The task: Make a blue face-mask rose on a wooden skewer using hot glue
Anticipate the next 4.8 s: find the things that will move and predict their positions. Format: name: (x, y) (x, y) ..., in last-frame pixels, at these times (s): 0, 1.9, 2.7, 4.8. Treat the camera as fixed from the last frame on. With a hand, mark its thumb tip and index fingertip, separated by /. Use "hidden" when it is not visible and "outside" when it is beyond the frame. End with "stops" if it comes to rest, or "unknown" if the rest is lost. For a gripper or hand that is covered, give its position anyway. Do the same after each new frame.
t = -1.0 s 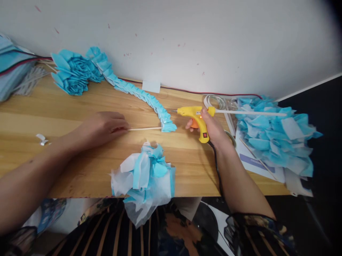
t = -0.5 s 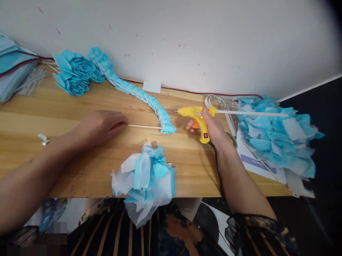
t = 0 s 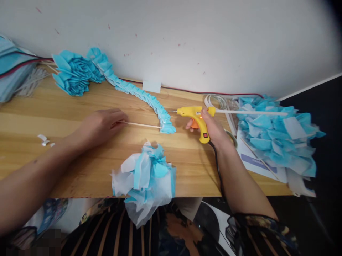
yellow hot glue gun: (196, 115) (185, 115) (180, 118) (175, 113)
right hand: (203, 104)/(190, 119) (190, 109)/(181, 124) (180, 113)/(179, 128) (177, 106)/(174, 123)

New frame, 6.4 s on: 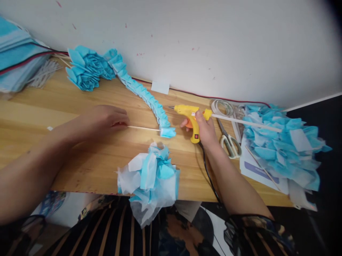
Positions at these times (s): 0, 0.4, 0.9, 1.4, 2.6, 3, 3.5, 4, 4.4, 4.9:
yellow hot glue gun: (191, 114) (191, 114) (187, 117) (187, 111) (182, 117) (182, 118) (186, 113) (177, 110) stops
right hand: (197, 108)/(186, 120) (199, 108)/(187, 121) (192, 113)/(180, 122) (188, 109)/(179, 122) (179, 116)/(181, 130) (177, 118)/(181, 134) (186, 110)/(180, 123) (178, 105)/(174, 120) (174, 106)/(174, 123) (171, 107)/(175, 126)

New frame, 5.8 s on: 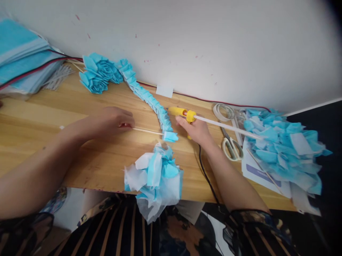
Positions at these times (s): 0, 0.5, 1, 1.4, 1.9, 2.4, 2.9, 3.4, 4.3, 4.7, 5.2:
yellow hot glue gun: (182, 114) (193, 112) (193, 113) (193, 112) (193, 112) (193, 112) (193, 112) (193, 113) (180, 106) (176, 111) (173, 115)
wooden skewer with ruffled blue mask strip: (169, 135) (168, 133) (166, 124) (166, 127) (164, 127) (156, 130) (154, 124) (153, 133) (147, 129) (147, 132) (148, 133)
left hand: (131, 125)/(128, 132) (131, 125)/(128, 129) (129, 127)/(128, 129) (131, 126)/(128, 130) (127, 127)/(125, 130) (115, 130)/(116, 134) (114, 129)/(118, 128) (116, 132)/(117, 133) (112, 127)/(114, 130) stops
right hand: (176, 117)/(178, 125) (200, 104)/(184, 115) (203, 103)/(186, 116) (202, 102)/(186, 115) (201, 103)/(186, 115) (201, 102)/(186, 117) (203, 103)/(185, 115) (199, 105)/(185, 118) (187, 97)/(173, 112) (179, 108)/(169, 117) (174, 112)/(166, 122)

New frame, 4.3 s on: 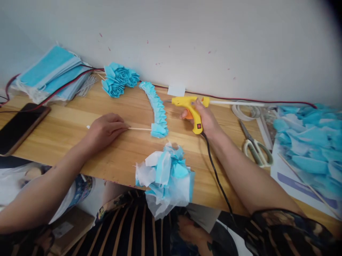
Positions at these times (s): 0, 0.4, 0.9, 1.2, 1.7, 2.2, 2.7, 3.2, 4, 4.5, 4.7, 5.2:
yellow hot glue gun: (190, 105) (186, 110) (182, 114) (181, 116) (181, 116) (186, 114) (180, 113) (179, 113) (183, 108) (181, 109) stops
right hand: (198, 95)/(184, 111) (188, 107)/(180, 117) (183, 111)/(176, 122) (181, 113)/(175, 122) (178, 115)/(177, 125) (181, 118)/(183, 125) (179, 110)/(180, 127) (177, 110)/(179, 126) (183, 102)/(180, 117) (181, 102)/(177, 119) (180, 103)/(177, 120) (178, 106)/(176, 122)

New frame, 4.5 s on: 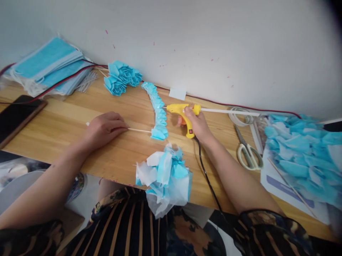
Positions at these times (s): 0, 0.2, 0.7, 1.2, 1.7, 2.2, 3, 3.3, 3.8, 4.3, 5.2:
right hand: (185, 105)/(179, 120) (184, 106)/(178, 122) (182, 108)/(177, 124) (181, 108)/(177, 123) (180, 109)/(179, 126) (178, 110)/(178, 124) (188, 107)/(182, 119) (193, 105)/(181, 116) (193, 104)/(182, 119) (195, 104)/(183, 116) (192, 106)/(178, 118)

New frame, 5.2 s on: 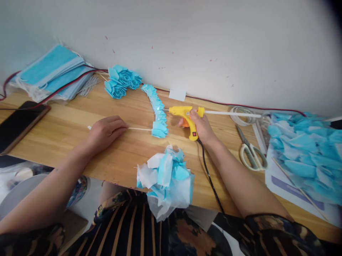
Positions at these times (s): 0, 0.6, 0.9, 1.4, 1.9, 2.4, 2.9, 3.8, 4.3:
left hand: (127, 127)/(127, 130) (127, 126)/(128, 128) (127, 127)/(127, 129) (128, 121)/(128, 124) (129, 121)/(130, 123) (128, 123)/(129, 126) (127, 127)/(129, 129) (126, 127)/(126, 131) (126, 127)/(125, 131)

